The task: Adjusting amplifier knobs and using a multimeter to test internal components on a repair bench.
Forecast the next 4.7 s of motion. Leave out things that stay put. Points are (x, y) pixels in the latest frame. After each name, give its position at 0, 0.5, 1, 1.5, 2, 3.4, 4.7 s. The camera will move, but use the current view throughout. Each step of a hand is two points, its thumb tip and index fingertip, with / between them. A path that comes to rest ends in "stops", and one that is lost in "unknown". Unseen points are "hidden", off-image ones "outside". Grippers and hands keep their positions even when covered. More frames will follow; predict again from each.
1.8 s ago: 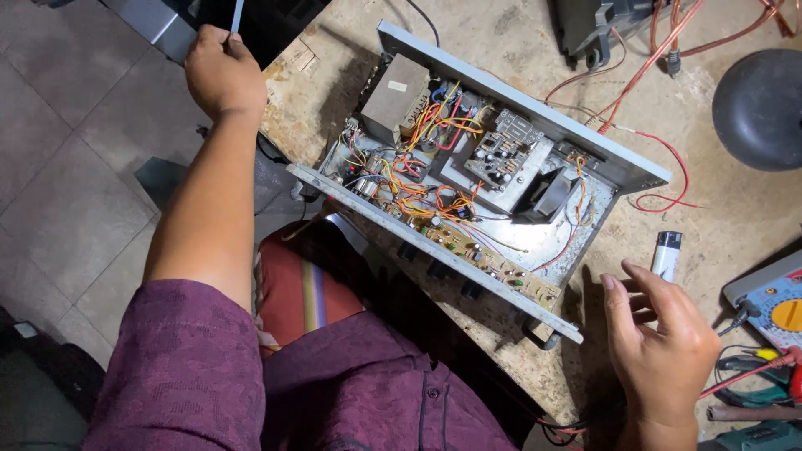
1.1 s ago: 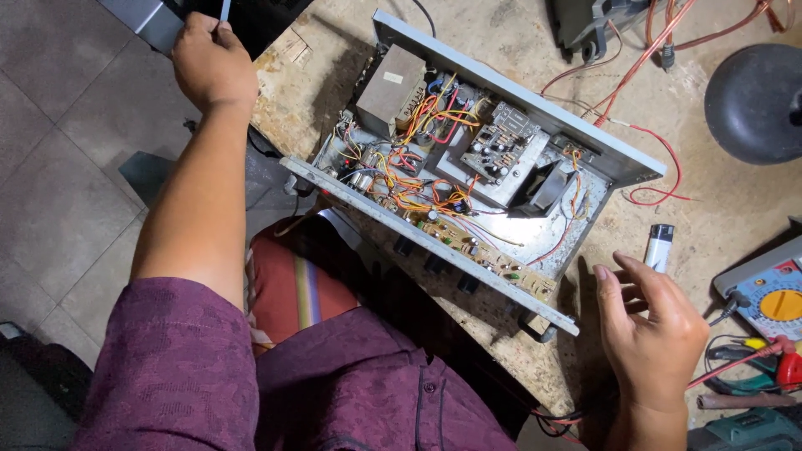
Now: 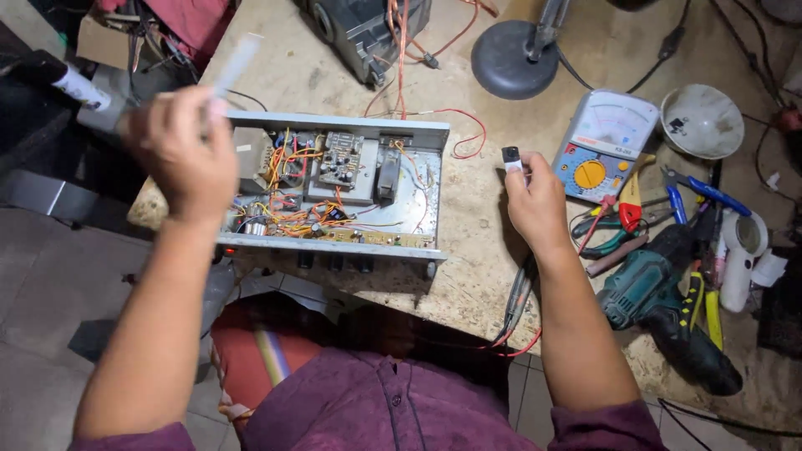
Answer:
translucent hot glue stick: (231, 75) (491, 145) (485, 144) (485, 153) stops
white lighter with black top: (514, 164) (528, 177) stops
left hand: (215, 106)/(210, 98) (468, 150)/(471, 142) (461, 147)/(462, 142) (466, 153)/(465, 150) stops
right hand: (513, 170)/(510, 161) (544, 153)/(508, 174) (544, 144)/(510, 174) (532, 153)/(508, 180) stops

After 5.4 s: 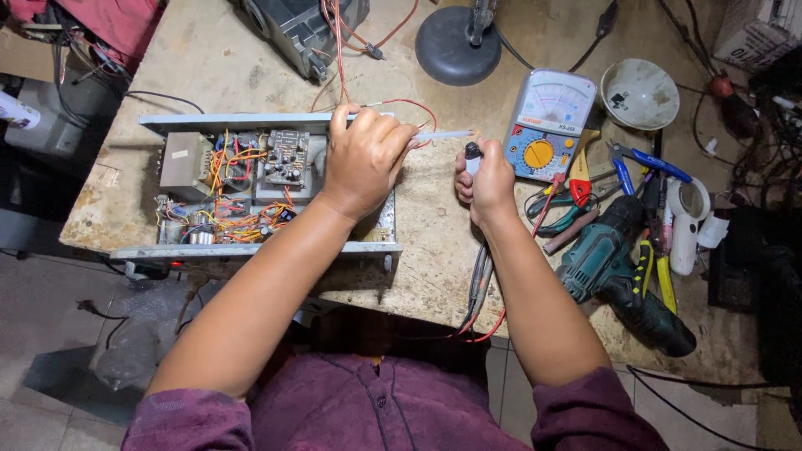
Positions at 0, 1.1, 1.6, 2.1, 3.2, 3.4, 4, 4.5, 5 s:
translucent hot glue stick: (434, 137) (434, 137) (432, 137) (432, 136) (214, 136) (193, 156) (196, 146) stops
left hand: (417, 140)/(411, 133) (409, 137)/(410, 136) (412, 138)/(410, 134) (415, 139)/(409, 132) (197, 149)/(197, 148) (172, 173)/(177, 173) (180, 162)/(181, 165) stops
right hand: (481, 137)/(459, 166) (481, 138)/(459, 166) (481, 136)/(458, 165) (482, 136)/(459, 165) (516, 127)/(463, 155) (512, 130)/(459, 157) stops

